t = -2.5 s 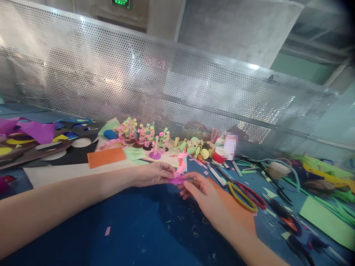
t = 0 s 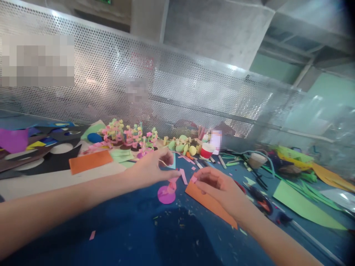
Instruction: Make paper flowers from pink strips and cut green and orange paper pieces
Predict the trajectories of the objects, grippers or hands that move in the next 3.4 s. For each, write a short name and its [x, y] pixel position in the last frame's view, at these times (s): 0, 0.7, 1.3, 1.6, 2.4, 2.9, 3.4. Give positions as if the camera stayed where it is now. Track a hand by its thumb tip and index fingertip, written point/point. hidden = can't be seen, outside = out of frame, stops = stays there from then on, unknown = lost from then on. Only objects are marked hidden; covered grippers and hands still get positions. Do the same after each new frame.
pink paper flower with purple base: [169, 189] [172, 191] [169, 192] [165, 191] [166, 196] [164, 192] [170, 184]
small pink paper star: [194, 179] [187, 177] [190, 177] [182, 179] [171, 184] [173, 182] [193, 208]
left hand: [179, 174]/[174, 166] [180, 170]/[180, 171] [179, 176]/[177, 176] [176, 179]/[177, 176] [171, 186]/[169, 182] [171, 183]/[172, 180] [173, 174]/[172, 172]
right hand: [195, 181]/[195, 178] [187, 178]/[190, 174] [189, 179]/[190, 176] [183, 182]/[184, 178] [174, 188]/[173, 183] [175, 186]/[175, 180] [198, 209]/[194, 208]

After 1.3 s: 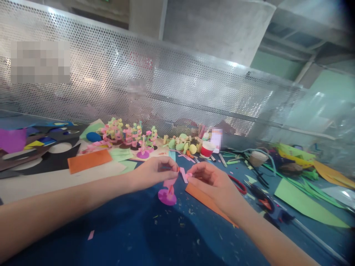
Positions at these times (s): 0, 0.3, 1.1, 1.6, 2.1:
pink paper flower with purple base: [169, 191] [164, 190] [165, 196] [163, 191] [169, 183]
small pink paper star: [189, 176] [182, 177] [170, 183] [172, 180] [193, 207]
left hand: [178, 175]/[177, 175] [175, 177]/[176, 175] [170, 185]/[168, 180] [170, 182]/[172, 179] [172, 173]/[172, 171]
right hand: [188, 178]/[190, 175] [183, 180]/[184, 176] [173, 187]/[172, 182] [174, 184]/[175, 179] [198, 208]/[194, 207]

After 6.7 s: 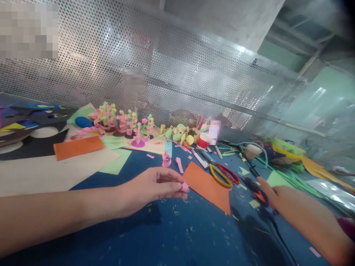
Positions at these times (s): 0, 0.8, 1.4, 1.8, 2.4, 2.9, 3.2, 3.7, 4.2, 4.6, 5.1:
pink paper flower with purple base: [166, 160] [166, 160] [166, 160] [159, 172] [158, 172] [159, 171] [159, 174] [159, 179] [159, 180] [160, 185] [164, 178]
small pink paper star: [185, 187] [180, 185] [184, 177] [168, 161] [164, 158] [165, 158] [164, 159] [166, 164] [165, 167] [168, 167] [176, 159]
left hand: [185, 185]/[186, 184] [179, 183]/[180, 183] [171, 179]/[172, 182] [164, 161]/[165, 157] [165, 162]/[166, 159] [164, 162]/[167, 160] [167, 164]/[168, 161] [167, 170]/[170, 164] [166, 172]/[170, 164] [166, 174]/[168, 156] [164, 172]/[167, 172]
right hand: [255, 184]/[255, 193] [186, 185]/[182, 182] [188, 178]/[186, 177] [170, 164]/[171, 163] [166, 160]/[168, 160] [166, 160]/[168, 160] [166, 160]/[169, 160] [169, 167]/[169, 161] [168, 169]/[167, 157] [168, 170]/[166, 165] [177, 157]/[175, 157]

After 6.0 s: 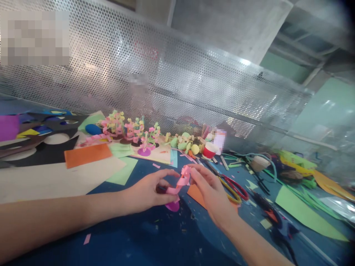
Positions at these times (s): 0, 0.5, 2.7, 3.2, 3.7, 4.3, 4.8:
pink paper flower with purple base: [176, 192] [174, 192] hidden hidden [128, 137] stops
light green paper sheet: [305, 212] [305, 212] [305, 212] [305, 212] [297, 206] [294, 168] [178, 215]
right hand: [191, 169]/[185, 169] [187, 173]/[186, 171] [180, 189]/[180, 190] [186, 182]/[185, 182] [297, 200]/[293, 196] [309, 184]/[302, 184] [216, 227]/[193, 200]

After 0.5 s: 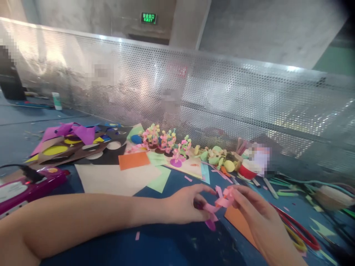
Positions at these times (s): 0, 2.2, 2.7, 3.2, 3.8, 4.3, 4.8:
pink paper flower with purple base: [215, 210] hidden hidden [166, 147] stops
light green paper sheet: outside outside outside outside outside [218, 237] [223, 235]
right hand: [231, 192]/[228, 189] [222, 209]/[220, 210] [229, 203]/[227, 202] outside outside outside/[239, 225] [252, 188]/[253, 192]

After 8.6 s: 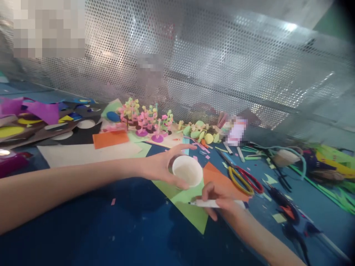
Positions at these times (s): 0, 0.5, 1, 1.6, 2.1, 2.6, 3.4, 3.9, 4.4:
red and white paper cup: [187, 172] [176, 168] [173, 168] [172, 166] [174, 166] [176, 166] [179, 165] [180, 166] [177, 168]
white marker pen: [241, 188] [215, 200] [174, 212] [161, 201] [175, 207] [199, 193] [205, 179] [203, 186] [204, 158]
left hand: [186, 190]/[195, 148] [184, 178]/[187, 161] [182, 176]/[186, 159] [181, 177]/[187, 160] [182, 177]/[186, 160] [182, 177]/[188, 159] [184, 175]/[188, 158] [185, 175]/[188, 158] [183, 178]/[189, 159]

